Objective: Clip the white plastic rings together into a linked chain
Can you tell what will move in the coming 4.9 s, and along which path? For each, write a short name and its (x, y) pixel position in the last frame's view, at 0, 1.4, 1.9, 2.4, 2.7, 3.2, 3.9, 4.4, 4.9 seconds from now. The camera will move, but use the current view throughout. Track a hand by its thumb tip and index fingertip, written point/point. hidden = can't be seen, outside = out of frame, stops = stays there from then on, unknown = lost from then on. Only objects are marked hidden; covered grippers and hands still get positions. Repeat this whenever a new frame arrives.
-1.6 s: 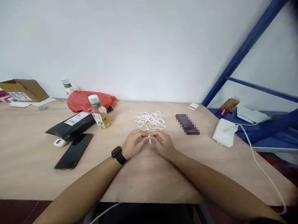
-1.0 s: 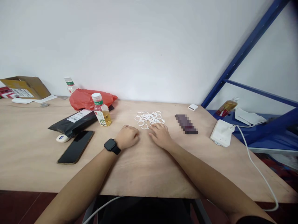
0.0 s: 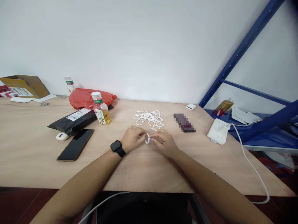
white plastic ring: (148, 138) (141, 133) (133, 140) hidden hidden hidden hidden hidden hidden
white plastic ring: (155, 128) (155, 128) (153, 136) (150, 135) (150, 134) (138, 138) hidden hidden hidden
white plastic ring: (159, 124) (159, 124) (159, 124) (159, 124) (159, 124) (160, 125) (146, 138) (147, 138) (141, 137)
left hand: (146, 135)/(146, 137) (143, 134)/(144, 133) (135, 132)/(136, 135) (150, 136)/(149, 137) (149, 136)/(150, 133) (139, 139)/(139, 140) (149, 137)/(149, 136) (150, 141)/(152, 134) (148, 140)/(143, 137)
right hand: (151, 138)/(149, 138) (152, 133)/(151, 131) (152, 137)/(150, 132) (151, 136)/(148, 136) (150, 134)/(149, 133) (164, 126)/(163, 121) (150, 136)/(147, 136) (150, 135)/(149, 134) (160, 128)/(158, 121)

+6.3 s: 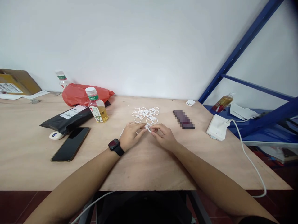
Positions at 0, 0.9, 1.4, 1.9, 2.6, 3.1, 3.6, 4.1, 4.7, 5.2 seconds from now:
white plastic ring: (149, 128) (150, 135) (150, 135) (135, 128) (134, 134) hidden hidden hidden hidden hidden
white plastic ring: (149, 122) (149, 122) (149, 122) (149, 122) (151, 133) (148, 132) (148, 132) hidden hidden hidden
left hand: (146, 130)/(148, 125) (149, 134)/(149, 134) (149, 133)/(148, 134) (140, 128)/(140, 128) (134, 123)/(137, 122) (148, 133)/(149, 132) (148, 132)/(147, 133) (138, 130)/(139, 130) (142, 137)/(144, 135) (144, 133)/(144, 133)
right hand: (153, 132)/(150, 128) (151, 133)/(148, 134) (151, 132)/(149, 133) (151, 130)/(147, 127) (151, 134)/(148, 133) (149, 131)/(148, 131) (149, 132)/(147, 132) (156, 125)/(155, 116) (157, 126)/(153, 120) (150, 130)/(149, 131)

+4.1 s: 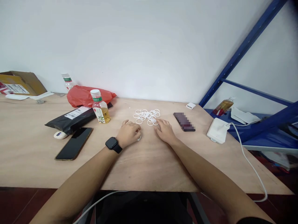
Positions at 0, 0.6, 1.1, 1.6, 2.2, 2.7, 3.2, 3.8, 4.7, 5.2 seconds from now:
white plastic ring: hidden (150, 133) (152, 136) (150, 137) (152, 146) (154, 146) (146, 149) (151, 141) (151, 138) (140, 138)
left hand: (139, 131)/(140, 132) (143, 139)/(144, 136) (145, 134)/(144, 134) (147, 133)/(150, 134) (145, 130)/(145, 131) (148, 137)/(149, 135) (148, 147)/(146, 144) (150, 137)/(150, 138) (150, 135)/(151, 137) (140, 134)/(137, 136)
right hand: (156, 127)/(155, 118) (158, 128)/(154, 122) (151, 132)/(149, 132) (151, 132)/(147, 133) (147, 155)/(146, 149) (161, 141)/(154, 139) (152, 146)/(150, 146) (151, 135)/(150, 137) (150, 133)/(151, 135) (158, 128)/(153, 120)

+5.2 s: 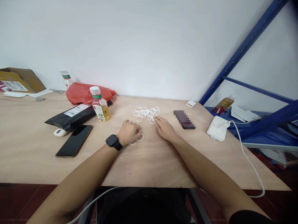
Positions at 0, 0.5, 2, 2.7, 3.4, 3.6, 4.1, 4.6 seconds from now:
white plastic ring: (153, 121) (155, 122) (154, 123) (149, 130) (149, 134) (148, 133) (142, 132) hidden
white plastic ring: hidden hidden hidden (154, 120) (154, 120) (154, 120) (154, 121) (153, 129)
left hand: (140, 132)/(137, 134) (145, 133)/(143, 132) (142, 121)/(141, 124) (147, 129)/(148, 127) (150, 131)/(149, 133) (149, 131)/(148, 133) (141, 132)/(144, 132) (147, 134)/(148, 132)
right hand: (158, 126)/(153, 118) (158, 125)/(155, 121) (158, 122)/(158, 121) (152, 129)/(150, 127) (150, 131)/(150, 132) (149, 131)/(150, 131) (156, 126)/(152, 121) (152, 129)/(149, 129)

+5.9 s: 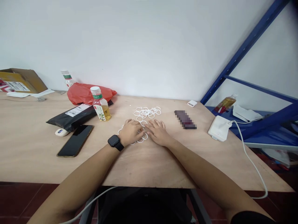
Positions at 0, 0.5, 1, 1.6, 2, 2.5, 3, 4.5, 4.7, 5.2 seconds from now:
white plastic ring: (144, 124) (149, 129) (149, 129) (147, 132) (145, 129) hidden hidden hidden hidden hidden
white plastic ring: (140, 119) (140, 119) (140, 119) (140, 119) (140, 119) (140, 119) (147, 125) (141, 128) hidden hidden
left hand: (144, 131)/(142, 132) (145, 131)/(144, 130) (148, 131)/(148, 129) (149, 131)/(149, 132) (146, 128)/(147, 128) (149, 137)/(149, 137) (147, 130)/(148, 125) (142, 130)/(143, 130) (145, 134)/(144, 134) (147, 134)/(145, 133)
right hand: (147, 132)/(144, 124) (149, 131)/(151, 133) (147, 134)/(148, 125) (150, 132)/(148, 132) (152, 125)/(149, 122) (144, 120)/(142, 117) (151, 127)/(150, 127) (152, 125)/(150, 120) (152, 123)/(149, 117) (152, 125)/(151, 125)

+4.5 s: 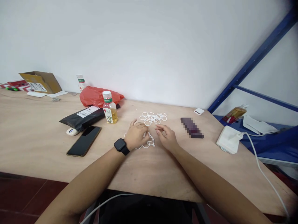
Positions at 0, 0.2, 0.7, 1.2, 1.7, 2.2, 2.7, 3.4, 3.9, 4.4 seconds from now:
white plastic ring: (157, 122) (157, 123) (157, 125) (153, 129) (154, 129) (154, 133) (153, 132) hidden hidden hidden
white plastic ring: hidden hidden hidden hidden hidden hidden hidden (154, 127) (153, 132) (150, 133)
left hand: (148, 135)/(148, 135) (150, 139)/(149, 139) (152, 140)/(151, 138) (151, 132)/(153, 127) (152, 132)/(153, 131) (152, 132)/(153, 132) (150, 130)/(151, 131) (149, 128)/(151, 124) (153, 132)/(154, 133) (150, 131)/(153, 129)
right hand: (158, 130)/(156, 125) (157, 129)/(155, 123) (157, 131)/(156, 130) (154, 133)/(153, 128) (154, 133)/(152, 130) (158, 129)/(156, 128) (156, 131)/(156, 126) (156, 132)/(155, 132) (155, 133)/(152, 131) (161, 125)/(159, 122)

